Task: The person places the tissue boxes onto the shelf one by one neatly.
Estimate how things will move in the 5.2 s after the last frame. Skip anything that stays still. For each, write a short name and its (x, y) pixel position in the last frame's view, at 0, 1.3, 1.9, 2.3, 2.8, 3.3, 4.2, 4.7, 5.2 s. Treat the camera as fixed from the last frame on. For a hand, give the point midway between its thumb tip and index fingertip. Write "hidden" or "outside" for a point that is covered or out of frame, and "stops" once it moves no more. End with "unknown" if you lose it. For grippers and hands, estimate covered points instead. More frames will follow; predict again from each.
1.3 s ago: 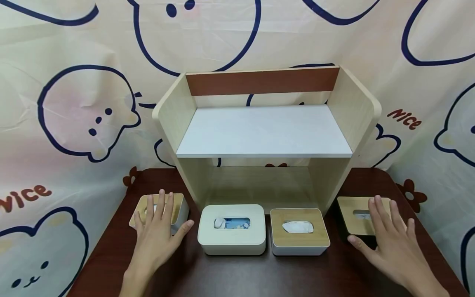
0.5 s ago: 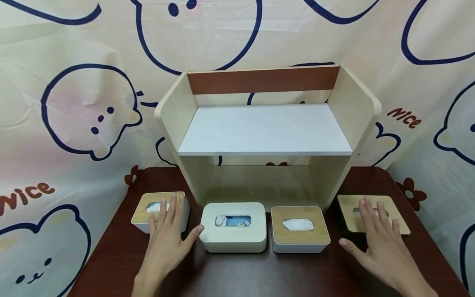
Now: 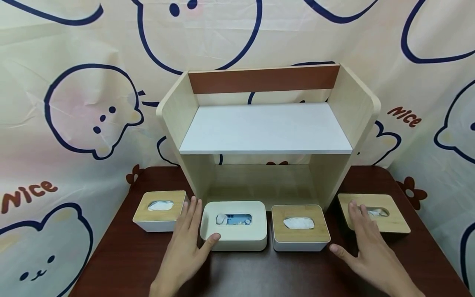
white tissue box with wooden lid: (300, 227) (300, 227) (300, 227) (300, 226) (300, 227) (304, 225) (303, 205) (295, 199) (293, 193)
left hand: (206, 216) (272, 238) (277, 245) (277, 242) (275, 238) (278, 235) (278, 211) (270, 205) (270, 199)
right hand: (335, 224) (321, 228) (319, 231) (316, 234) (317, 232) (320, 230) (320, 210) (311, 206) (307, 198)

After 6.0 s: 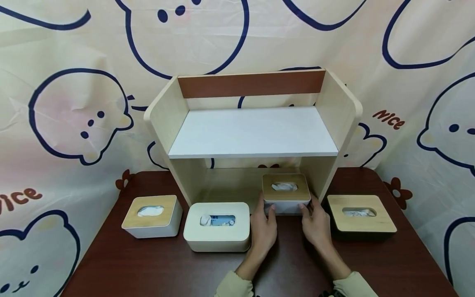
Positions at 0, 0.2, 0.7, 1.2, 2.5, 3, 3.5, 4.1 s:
cream rounded tissue box: (217, 226) (217, 226) (217, 226) (217, 226) (216, 226) (216, 226) (217, 226) (222, 214)
left hand: (263, 196) (265, 197) (264, 201) (233, 207) (189, 226) (188, 230) (190, 231) (195, 216)
right hand: (301, 197) (302, 198) (299, 204) (275, 217) (243, 229) (240, 231) (242, 228) (248, 216)

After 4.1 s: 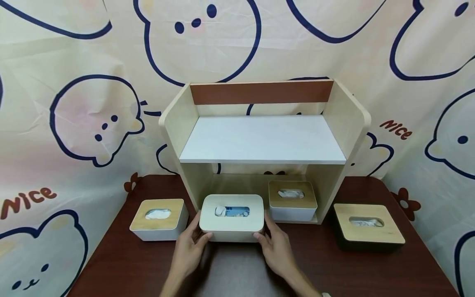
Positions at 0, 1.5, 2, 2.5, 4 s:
cream rounded tissue box: (232, 217) (233, 197) stops
left hand: (202, 220) (204, 200) (204, 200) (204, 200) (194, 206)
right hand: (255, 221) (252, 200) (254, 201) (252, 203) (232, 211)

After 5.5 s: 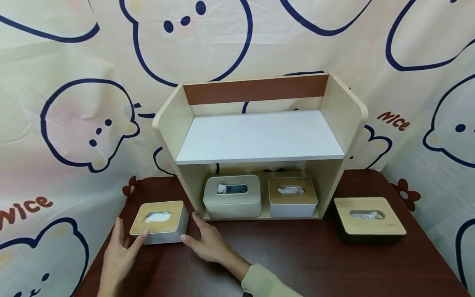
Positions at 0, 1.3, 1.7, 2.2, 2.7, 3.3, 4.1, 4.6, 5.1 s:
white tissue box with wooden lid: (160, 222) (168, 233) (170, 236) (182, 234) (200, 226) (217, 215) (215, 192) (209, 180) (205, 161)
left hand: (128, 223) (144, 244) (142, 251) (153, 248) (173, 237) (189, 224) (185, 200) (176, 188) (170, 168)
right hand: (183, 223) (184, 229) (188, 231) (202, 230) (220, 226) (238, 220) (240, 199) (235, 185) (232, 165)

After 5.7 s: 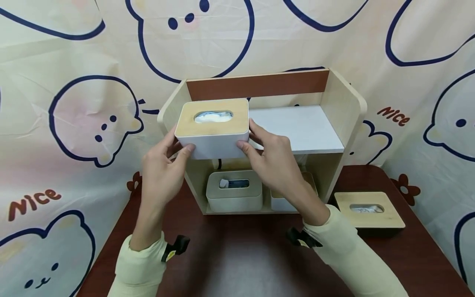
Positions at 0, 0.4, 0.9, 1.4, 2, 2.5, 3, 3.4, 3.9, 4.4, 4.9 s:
left hand: (183, 132) (182, 124) (180, 124) (180, 126) (193, 160) (219, 181) (239, 197) (256, 204) (283, 212) (312, 219) (334, 219)
right hand: (236, 130) (232, 122) (231, 121) (232, 124) (259, 156) (271, 183) (283, 199) (293, 207) (325, 211) (367, 213) (393, 215)

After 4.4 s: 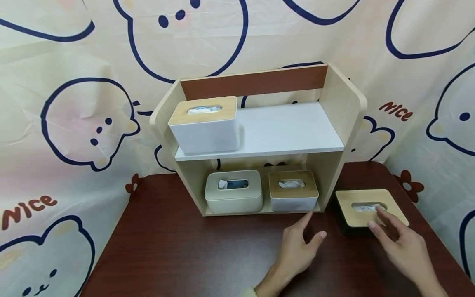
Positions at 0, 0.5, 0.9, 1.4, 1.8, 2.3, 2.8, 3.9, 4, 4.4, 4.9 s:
black tissue box with wooden lid: (370, 211) (370, 211) (370, 211) (369, 212) (369, 216) (369, 223) (362, 231) (312, 224) (307, 223) (291, 219) (288, 215)
left hand: (313, 220) (335, 220) (343, 221) (344, 221) (342, 222) (339, 225) (331, 229) (279, 229) (274, 228) (258, 226) (253, 223)
right hand: (369, 212) (397, 214) (394, 215) (391, 217) (396, 223) (399, 232) (394, 240) (339, 233) (333, 231) (316, 225) (315, 222)

